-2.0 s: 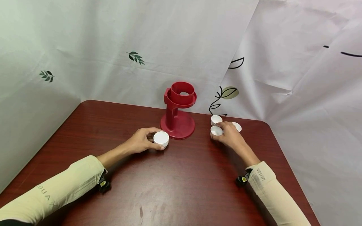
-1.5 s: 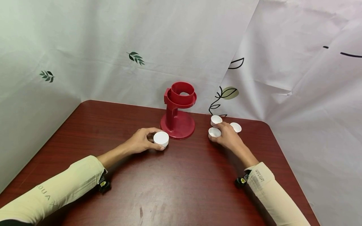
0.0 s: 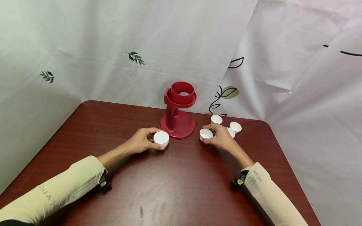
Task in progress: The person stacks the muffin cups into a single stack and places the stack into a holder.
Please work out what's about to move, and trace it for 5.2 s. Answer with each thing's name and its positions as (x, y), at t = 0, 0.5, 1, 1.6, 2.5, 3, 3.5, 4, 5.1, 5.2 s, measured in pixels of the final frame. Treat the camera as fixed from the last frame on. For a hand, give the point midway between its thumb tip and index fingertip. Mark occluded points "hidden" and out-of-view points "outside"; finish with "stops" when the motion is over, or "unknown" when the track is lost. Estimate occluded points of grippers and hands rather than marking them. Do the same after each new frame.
white paper muffin cup: (206, 135) (202, 134) (194, 133) (188, 133) (180, 130) (172, 129) (165, 132) (162, 134) stops
right hand: (201, 135) (196, 134) (189, 133) (182, 133) (173, 129) (165, 128) (158, 132) (155, 135) stops

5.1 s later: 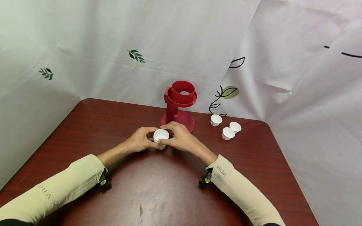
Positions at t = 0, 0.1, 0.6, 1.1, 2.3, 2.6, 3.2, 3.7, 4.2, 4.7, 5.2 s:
right hand: (156, 136) (156, 136) (156, 138) (156, 137) (156, 138) (156, 138) (160, 138) (164, 137) (166, 137) (170, 136) (175, 136)

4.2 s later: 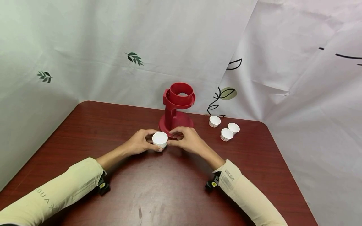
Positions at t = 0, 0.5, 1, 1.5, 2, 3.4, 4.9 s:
right hand: (165, 139) (169, 138) (174, 137) (179, 136) (187, 135) (211, 132) (228, 134)

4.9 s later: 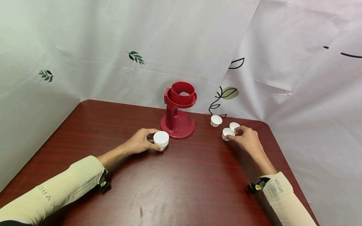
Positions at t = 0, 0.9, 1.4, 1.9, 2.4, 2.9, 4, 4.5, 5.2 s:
white paper muffin cup: (228, 134) (222, 133) (219, 134) (218, 134) (217, 133) (214, 134) (193, 134) (187, 134) (178, 131)
right hand: (230, 134) (220, 133) (216, 134) (215, 135) (213, 134) (209, 133) (188, 135) (181, 134) (172, 132)

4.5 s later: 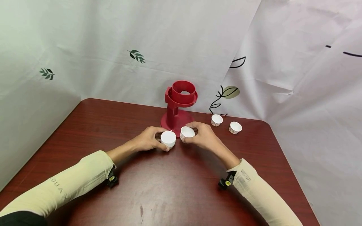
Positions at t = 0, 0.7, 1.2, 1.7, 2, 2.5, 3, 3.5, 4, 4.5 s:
white paper muffin cup: (187, 133) (179, 130) (173, 133) (170, 134) (169, 136) stops
right hand: (181, 133) (172, 131) (167, 133) (163, 135) stops

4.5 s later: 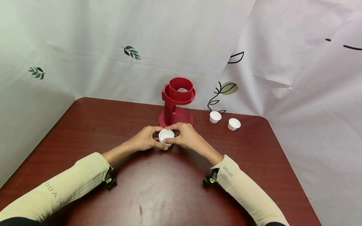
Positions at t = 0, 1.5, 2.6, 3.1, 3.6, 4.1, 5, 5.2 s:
right hand: (161, 136) (185, 127) (198, 123) (203, 122) (208, 121) (213, 119) (224, 118) (226, 117)

